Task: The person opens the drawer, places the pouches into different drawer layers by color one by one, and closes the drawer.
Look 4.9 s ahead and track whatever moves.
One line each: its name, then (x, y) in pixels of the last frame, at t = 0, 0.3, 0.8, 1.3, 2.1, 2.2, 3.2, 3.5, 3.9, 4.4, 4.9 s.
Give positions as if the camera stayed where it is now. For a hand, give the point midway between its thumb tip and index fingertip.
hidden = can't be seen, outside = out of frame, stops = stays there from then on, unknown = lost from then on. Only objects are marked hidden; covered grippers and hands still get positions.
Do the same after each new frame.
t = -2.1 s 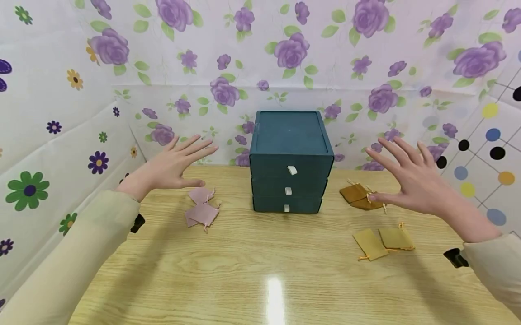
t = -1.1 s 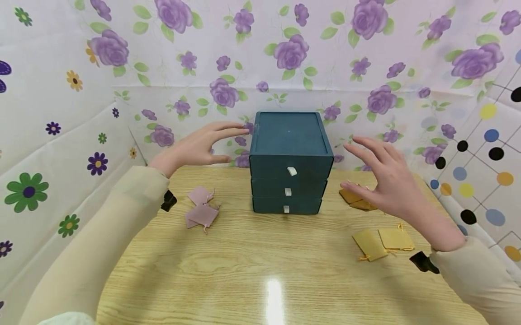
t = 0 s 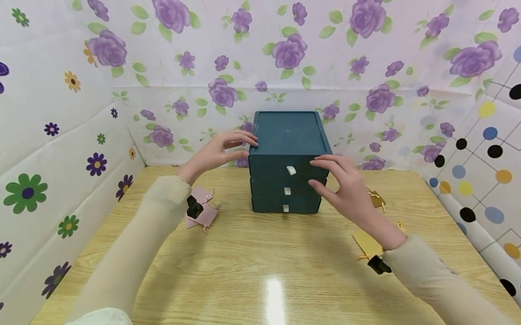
teal drawer with white pull tab: (290, 168) (290, 168) (290, 168) (290, 167) (290, 169) (290, 171) (292, 189) (291, 194) (292, 200) stops
right hand: (307, 173) (295, 174) (289, 173) (288, 170) (287, 174) (287, 176) (291, 196) (291, 202) (292, 209) (292, 214) (292, 214)

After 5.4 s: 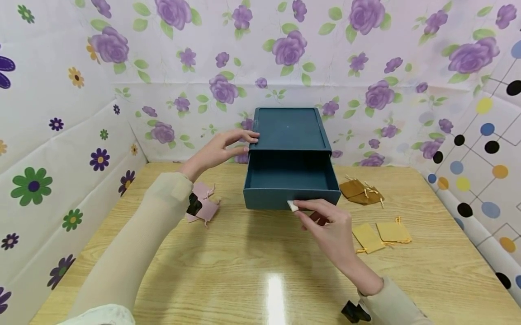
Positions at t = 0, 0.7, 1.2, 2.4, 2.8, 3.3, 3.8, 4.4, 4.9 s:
right hand: (291, 208) (306, 205) (337, 170) (343, 152) (345, 157) (346, 163) (347, 174) (349, 183) (348, 185)

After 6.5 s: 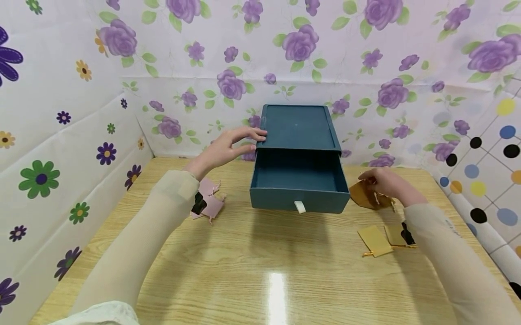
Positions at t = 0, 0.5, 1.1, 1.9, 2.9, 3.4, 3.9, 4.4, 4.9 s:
brown drawstring pouch: (361, 191) (364, 184) (366, 157) (348, 120) (286, 148) (275, 170) (275, 178) stops
right hand: (359, 182) (360, 175) (364, 146) (345, 106) (276, 135) (263, 157) (261, 170) stops

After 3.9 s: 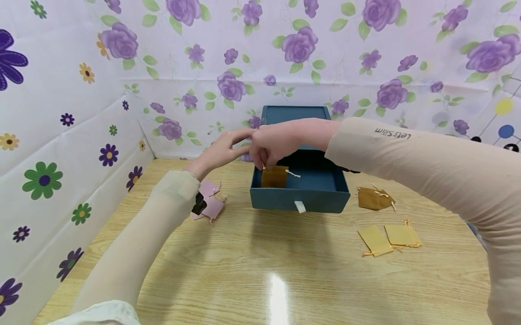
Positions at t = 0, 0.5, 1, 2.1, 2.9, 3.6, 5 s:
right hand: (261, 171) (261, 174) (263, 173) (268, 160) (301, 142) (336, 130) (357, 159)

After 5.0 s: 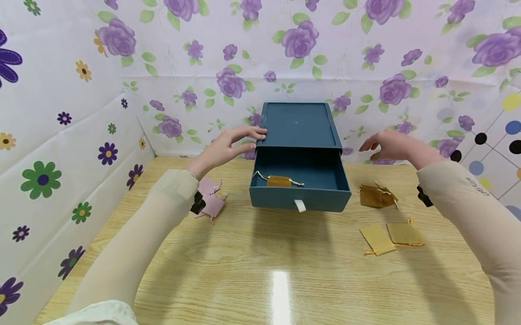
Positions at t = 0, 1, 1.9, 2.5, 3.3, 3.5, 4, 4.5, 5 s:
brown drawstring pouch: (371, 196) (371, 196) (371, 197) (371, 197) (371, 194) (370, 193) (371, 189) (377, 173) (380, 157)
right hand: (359, 157) (359, 175) (359, 187) (358, 187) (359, 182) (359, 180) (361, 174) (366, 158) (371, 141)

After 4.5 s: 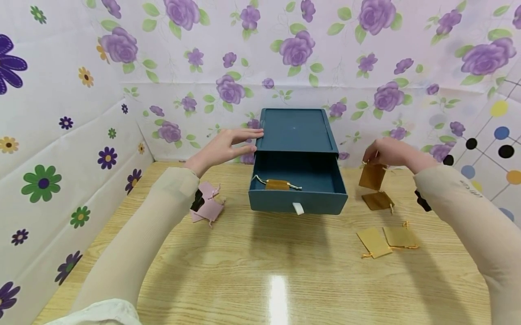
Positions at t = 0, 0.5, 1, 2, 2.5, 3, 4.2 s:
brown drawstring pouch: (372, 176) (376, 160) (373, 143) (344, 119) (317, 126) (295, 142) (279, 170)
right hand: (362, 163) (366, 146) (367, 129) (333, 102) (306, 110) (281, 127) (263, 157)

